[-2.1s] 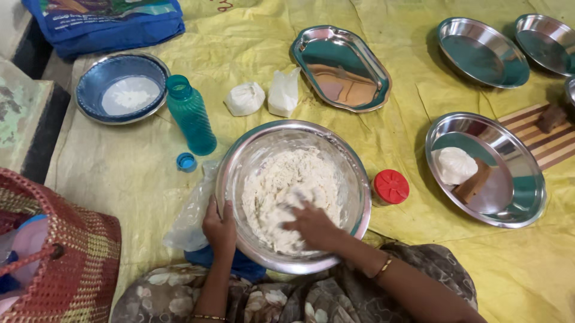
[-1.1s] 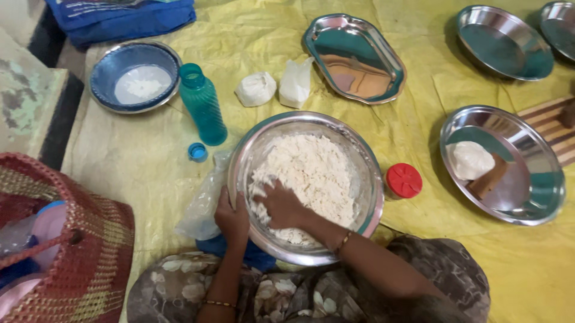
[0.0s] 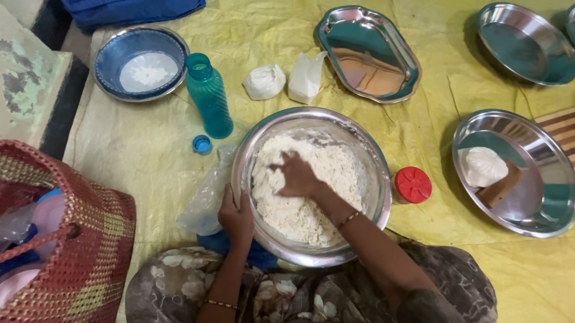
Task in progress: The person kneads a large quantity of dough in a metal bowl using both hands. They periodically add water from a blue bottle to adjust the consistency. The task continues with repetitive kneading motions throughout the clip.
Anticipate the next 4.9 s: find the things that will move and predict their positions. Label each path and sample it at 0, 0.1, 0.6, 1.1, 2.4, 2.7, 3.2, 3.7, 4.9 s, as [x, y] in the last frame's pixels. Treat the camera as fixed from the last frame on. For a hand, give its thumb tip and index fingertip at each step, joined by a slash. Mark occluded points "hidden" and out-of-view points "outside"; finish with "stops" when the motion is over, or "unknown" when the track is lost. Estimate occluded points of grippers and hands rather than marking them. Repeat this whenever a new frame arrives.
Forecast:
right hand: [277, 197]/[268, 168] [276, 212]/[265, 183] [335, 211]/[319, 186] [327, 166]/[329, 156] [329, 235]/[336, 196] [311, 215]/[335, 182] [295, 183]/[296, 153] [323, 231]/[307, 221] [297, 198]/[306, 176]

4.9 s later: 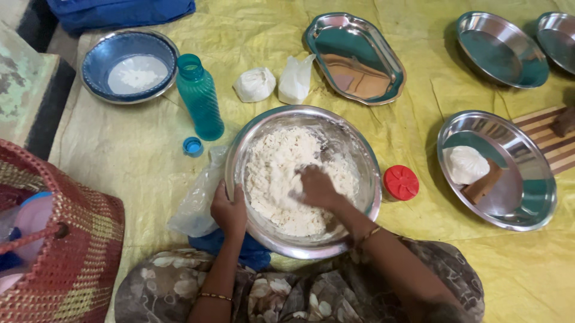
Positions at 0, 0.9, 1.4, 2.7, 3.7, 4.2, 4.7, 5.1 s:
left hand: [238, 185]/[225, 179] [242, 185]/[226, 179] [241, 185]/[228, 178] [271, 177]/[256, 157] [241, 173]/[225, 159] stops
right hand: [289, 195]/[298, 173] [324, 183]/[332, 165] [326, 186]/[334, 170] [332, 178]/[337, 167] [308, 214]/[283, 211] [301, 154]/[315, 138] [246, 189]/[253, 173] [312, 205]/[291, 201]

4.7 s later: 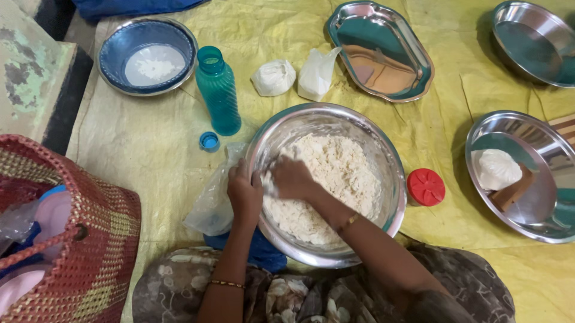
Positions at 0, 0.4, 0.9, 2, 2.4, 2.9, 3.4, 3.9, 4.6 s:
right hand: [263, 189]/[269, 172] [331, 207]/[309, 202] [289, 162]/[302, 134] [344, 210]/[355, 187] [315, 178]/[299, 156] [320, 175]/[327, 155] [313, 203]/[298, 198] [342, 198]/[323, 201] [312, 182]/[326, 151]

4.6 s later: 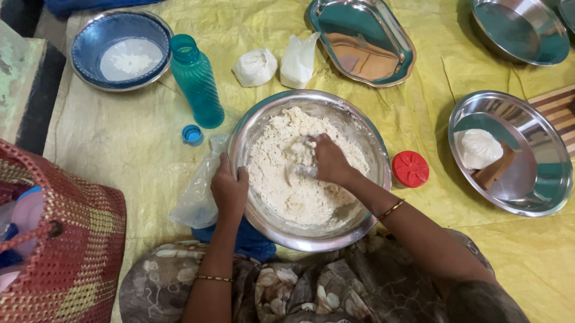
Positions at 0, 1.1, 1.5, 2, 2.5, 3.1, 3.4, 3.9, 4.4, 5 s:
crumbly white dough: [303, 168] [297, 166] [299, 168] [299, 169] [295, 174] [305, 171] [305, 177] [304, 178] [316, 176] [311, 182]
right hand: [298, 172]/[311, 141] [317, 183]/[330, 161] [335, 146]/[341, 136] [348, 152]/[350, 145] [285, 118]/[294, 116] [309, 214]/[290, 208] [316, 185]/[317, 166] [269, 140]/[289, 140] [287, 215]/[276, 205] [306, 157]/[308, 132]

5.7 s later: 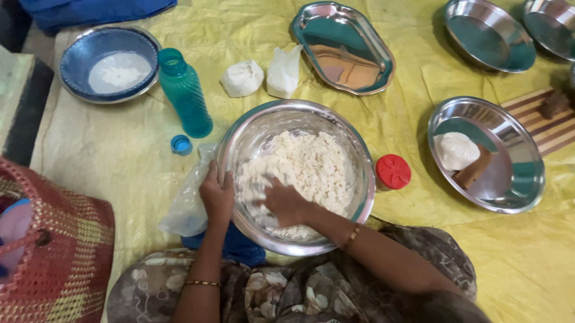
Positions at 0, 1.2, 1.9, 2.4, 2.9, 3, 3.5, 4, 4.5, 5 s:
crumbly white dough: [299, 179] [298, 178] [292, 184] [297, 177] [296, 178] [293, 179] [289, 186] stops
right hand: [261, 222]/[251, 203] [255, 211]/[248, 192] [309, 183]/[305, 162] [240, 187]/[247, 157] [308, 219]/[288, 216] [317, 211]/[299, 206] [292, 168]/[282, 150] [299, 186]/[296, 168] [308, 156]/[322, 147] [280, 177]/[296, 170]

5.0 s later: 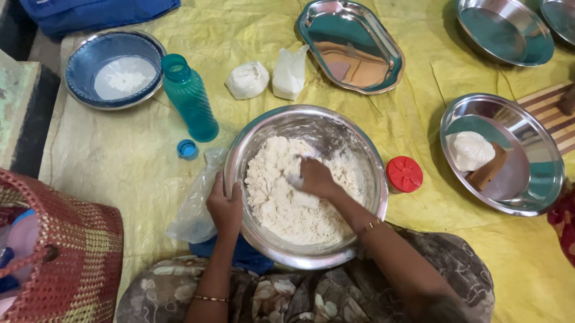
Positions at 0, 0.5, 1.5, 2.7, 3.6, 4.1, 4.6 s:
crumbly white dough: [299, 191] [299, 191] [299, 185] [290, 183] [295, 178] stops
right hand: [288, 180]/[304, 172] [306, 204]/[294, 174] [335, 166]/[333, 158] [294, 190]/[317, 154] [260, 201]/[256, 187] [326, 220]/[314, 223] [317, 165]/[326, 146]

